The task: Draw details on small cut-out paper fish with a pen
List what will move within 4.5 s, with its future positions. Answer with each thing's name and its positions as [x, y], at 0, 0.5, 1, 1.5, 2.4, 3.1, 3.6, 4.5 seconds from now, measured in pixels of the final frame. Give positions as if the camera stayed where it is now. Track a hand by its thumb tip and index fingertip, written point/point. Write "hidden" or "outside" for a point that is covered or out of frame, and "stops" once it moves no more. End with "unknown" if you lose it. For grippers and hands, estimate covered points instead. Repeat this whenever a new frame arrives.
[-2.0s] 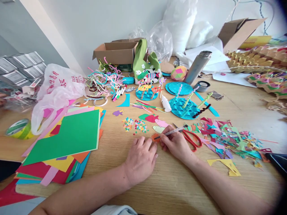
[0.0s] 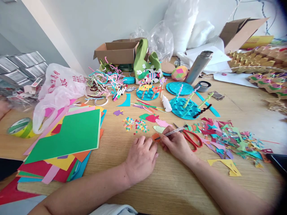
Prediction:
right hand: [159, 134]/[163, 139] [158, 135]/[164, 139] [162, 130]/[165, 132] [163, 129]/[167, 131] [159, 131]/[164, 134] stops

